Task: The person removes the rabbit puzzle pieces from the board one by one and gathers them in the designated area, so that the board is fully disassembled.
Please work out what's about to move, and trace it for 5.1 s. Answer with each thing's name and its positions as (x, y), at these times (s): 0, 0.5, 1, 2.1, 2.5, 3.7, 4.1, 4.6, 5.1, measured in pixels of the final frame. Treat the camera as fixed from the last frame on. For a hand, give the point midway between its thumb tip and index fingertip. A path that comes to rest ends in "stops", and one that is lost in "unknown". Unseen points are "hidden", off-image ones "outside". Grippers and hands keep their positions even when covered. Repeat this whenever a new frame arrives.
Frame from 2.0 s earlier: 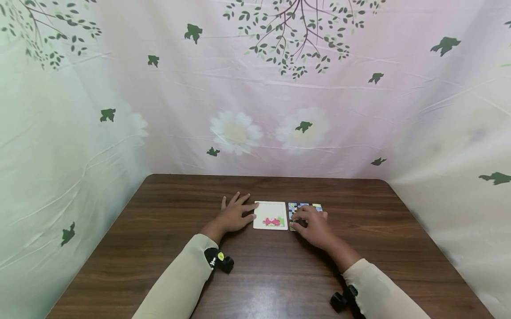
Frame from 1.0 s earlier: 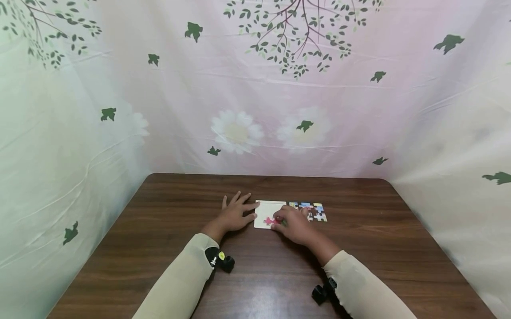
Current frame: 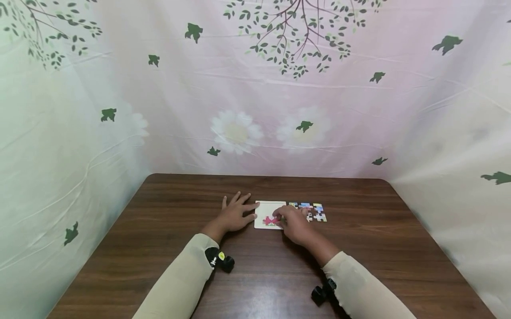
pink puzzle piece: (270, 221) (273, 218) (284, 217) (307, 219) (308, 222) (309, 227) (310, 228) (309, 227) hidden
right hand: (279, 222) (282, 219) (292, 219) (316, 222) (318, 226) (317, 229) (316, 230) (314, 227) (303, 224)

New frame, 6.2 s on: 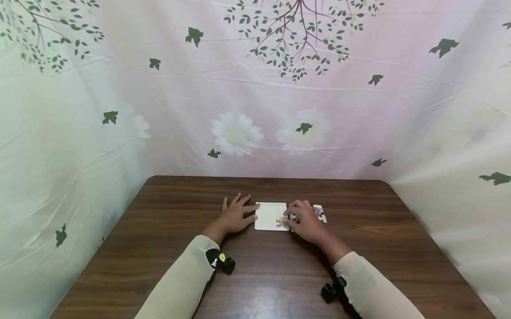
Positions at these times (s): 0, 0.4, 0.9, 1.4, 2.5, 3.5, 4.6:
green and pink corner puzzle piece: (281, 222) (281, 222) (282, 221) (282, 221) (280, 220) (297, 219) (322, 223)
right hand: (287, 222) (285, 227) (286, 226) (287, 226) (287, 224) (304, 223) (324, 228)

